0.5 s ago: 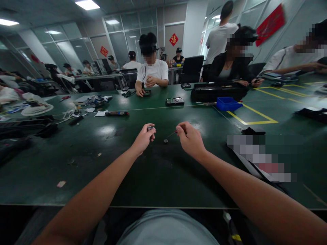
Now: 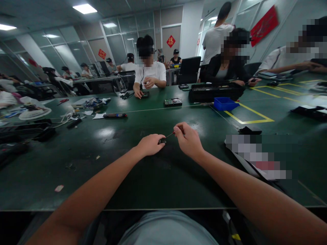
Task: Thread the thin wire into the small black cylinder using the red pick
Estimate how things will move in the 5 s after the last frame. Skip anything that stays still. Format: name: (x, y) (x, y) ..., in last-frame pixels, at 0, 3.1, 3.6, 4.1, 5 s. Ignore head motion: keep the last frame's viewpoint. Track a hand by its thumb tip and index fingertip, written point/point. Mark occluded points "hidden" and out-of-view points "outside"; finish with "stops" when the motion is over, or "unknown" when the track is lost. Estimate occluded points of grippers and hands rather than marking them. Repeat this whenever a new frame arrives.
small black cylinder with silver rim: (161, 142) hidden hidden (52, 145) (159, 142)

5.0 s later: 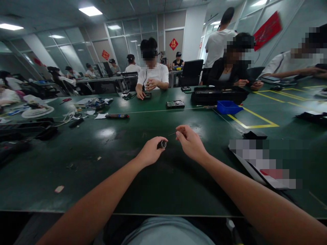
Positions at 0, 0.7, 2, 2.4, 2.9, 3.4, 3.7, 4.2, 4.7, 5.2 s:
left hand: (164, 149)/(168, 142) (162, 145)/(164, 136) stops
right hand: (177, 132)/(176, 130) (179, 130)/(177, 130) (176, 134)/(175, 134) (178, 131)/(174, 132) (179, 128)/(176, 131) (185, 123)/(183, 129) (181, 127)/(178, 131) (175, 129)/(180, 138) (177, 129)/(175, 135) (177, 130)/(175, 133)

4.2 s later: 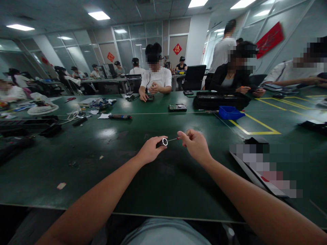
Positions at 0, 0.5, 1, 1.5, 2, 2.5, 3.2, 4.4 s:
right hand: (178, 132)/(182, 140) (180, 132)/(177, 137) (180, 132)/(177, 136) (181, 132)/(177, 134) (180, 131)/(177, 136) (181, 132)/(177, 135) (180, 132)/(178, 135) (180, 131)/(180, 137)

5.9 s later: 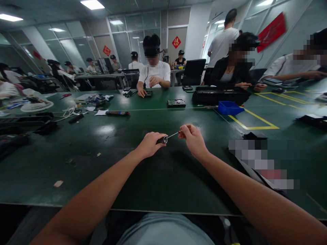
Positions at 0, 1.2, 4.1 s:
small black cylinder with silver rim: (162, 140) (153, 127) hidden
left hand: (165, 145)/(168, 137) (157, 128)/(158, 125) unknown

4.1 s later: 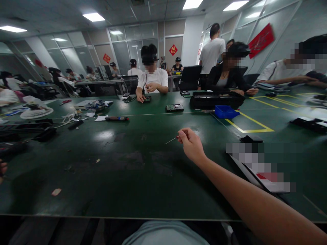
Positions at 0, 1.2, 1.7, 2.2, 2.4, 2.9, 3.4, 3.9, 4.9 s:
small black cylinder with silver rim: hidden hidden hidden (54, 138) (84, 128) (153, 139) (154, 143) stops
red-handled metal pick: (175, 138) (175, 139) (174, 139) (174, 140) (174, 140) (173, 140) (170, 144) (172, 138) (169, 141)
right hand: (180, 131)/(178, 135) (179, 132)/(177, 136) (178, 132)/(177, 136) (177, 133)/(176, 137) (177, 133)/(176, 137) (177, 133)/(175, 138) (171, 139)/(170, 143) (177, 135)/(175, 134) (171, 141)/(170, 140)

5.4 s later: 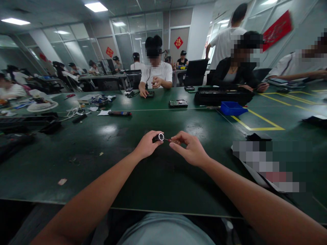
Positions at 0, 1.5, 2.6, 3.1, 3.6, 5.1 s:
red-handled metal pick: (170, 141) (177, 135) (178, 133) (177, 136) (176, 137) (179, 133)
right hand: (170, 143)/(172, 143) (181, 130)/(178, 128) (184, 126)/(181, 129) (180, 131)/(179, 135) (180, 130)/(176, 134) (183, 126)/(181, 130)

